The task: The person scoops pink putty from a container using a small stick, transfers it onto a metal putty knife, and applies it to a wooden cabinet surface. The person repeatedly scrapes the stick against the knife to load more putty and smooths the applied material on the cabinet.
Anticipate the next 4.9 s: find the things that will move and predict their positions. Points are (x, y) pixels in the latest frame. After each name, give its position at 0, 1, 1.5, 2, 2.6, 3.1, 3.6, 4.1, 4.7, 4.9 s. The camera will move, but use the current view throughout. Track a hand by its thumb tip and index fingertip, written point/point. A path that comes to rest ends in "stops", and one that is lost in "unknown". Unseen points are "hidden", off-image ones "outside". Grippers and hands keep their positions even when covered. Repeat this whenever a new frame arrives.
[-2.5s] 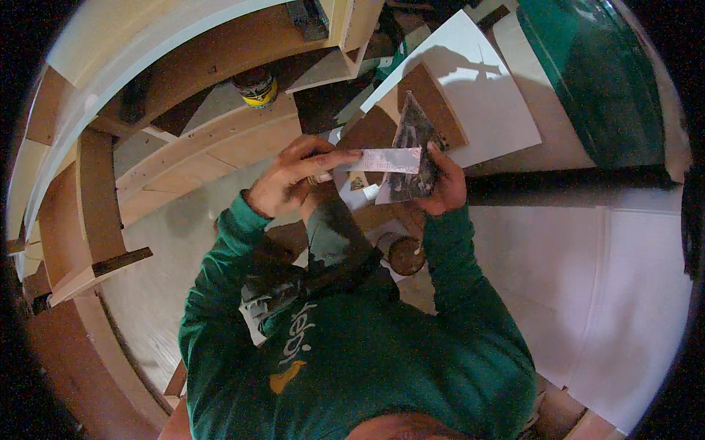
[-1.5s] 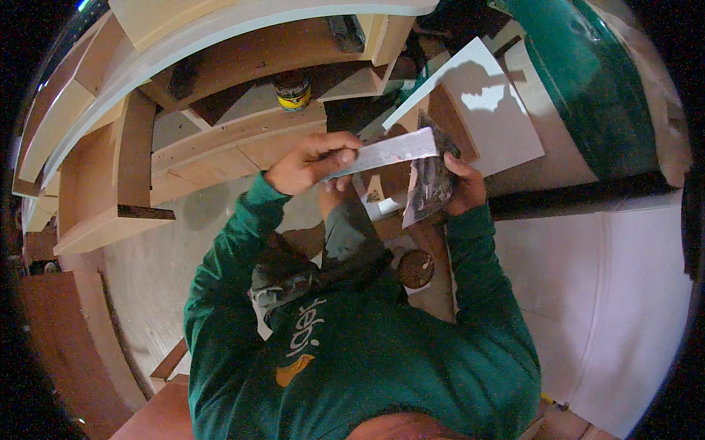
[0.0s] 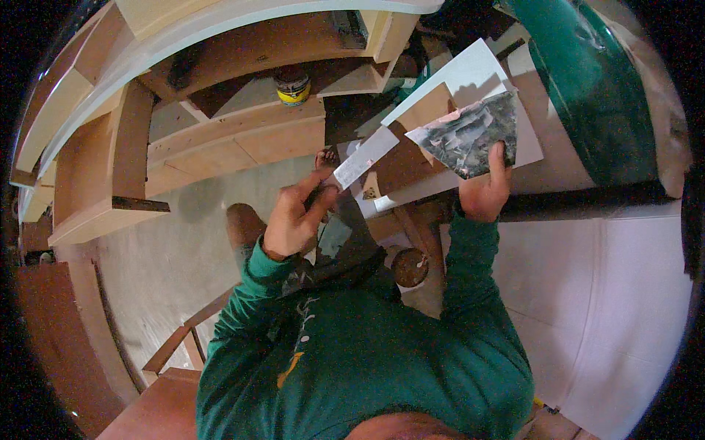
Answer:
narrow flat metal stick: (352, 168) (407, 194) (400, 188) (379, 167) (390, 167) (402, 164) (390, 174) (430, 215) (387, 164) (393, 162)
wide metal putty knife: (471, 136) (482, 150) (486, 147) (491, 155) (486, 159) (479, 159) (501, 167) (476, 165) (460, 170) (452, 164)
left hand: (331, 194)/(337, 176) (392, 215)/(390, 196) (381, 212)/(381, 197) (357, 200)/(359, 182) (360, 187)/(367, 161) (369, 185)/(375, 158) (359, 196)/(367, 177) (400, 232)/(408, 229) (359, 197)/(367, 174) (338, 195)/(369, 159)
right hand: (492, 145)/(486, 127) (467, 181)/(483, 149) (469, 169)/(486, 157) (506, 181)/(501, 152) (488, 181)/(503, 156) (488, 171)/(489, 152) (488, 154)/(490, 137) (469, 156)/(466, 149) (474, 155)/(455, 151) (462, 157)/(451, 139)

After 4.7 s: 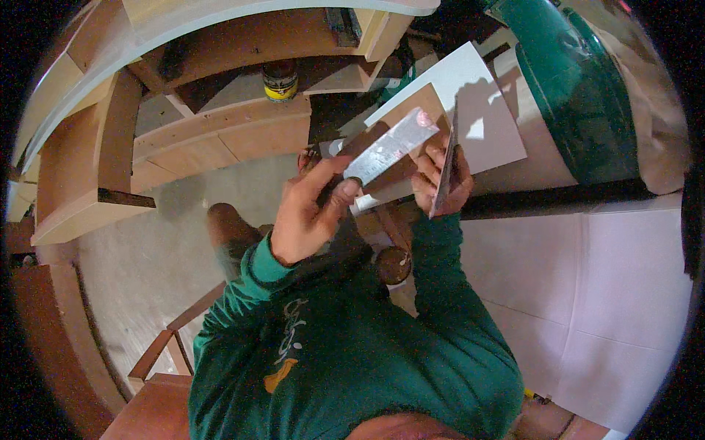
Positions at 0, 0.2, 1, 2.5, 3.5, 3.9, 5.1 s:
narrow flat metal stick: (377, 157) (383, 156) (317, 125) (366, 226) (394, 185) (402, 172) (363, 160)
wide metal putty knife: (446, 165) (438, 159) (433, 155) (412, 172) (418, 162) (353, 106) (402, 86)
left hand: (349, 189)/(357, 167) (327, 188)/(361, 152) (306, 157)/(317, 129) (375, 210)/(378, 190) (406, 184)/(398, 172) (347, 118)/(342, 111) (420, 118)/(394, 75)
right hand: (460, 151)/(442, 146) (448, 153)/(436, 136) (459, 148)/(440, 125) (421, 185)/(406, 171) (397, 178)/(396, 179) (395, 171)/(408, 152) (357, 161)/(362, 150)

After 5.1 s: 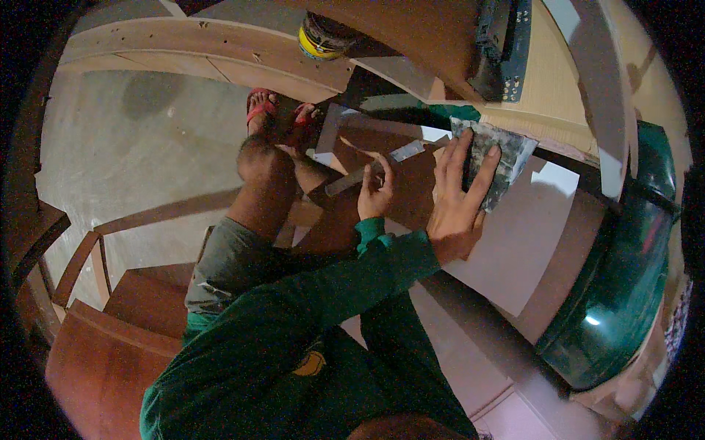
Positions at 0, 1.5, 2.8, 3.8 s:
wide metal putty knife: (489, 161) (473, 143) (495, 165) (521, 175)
left hand: (474, 202)/(496, 150) (433, 184)/(472, 132) (445, 198)/(497, 149) (467, 208)/(526, 156)

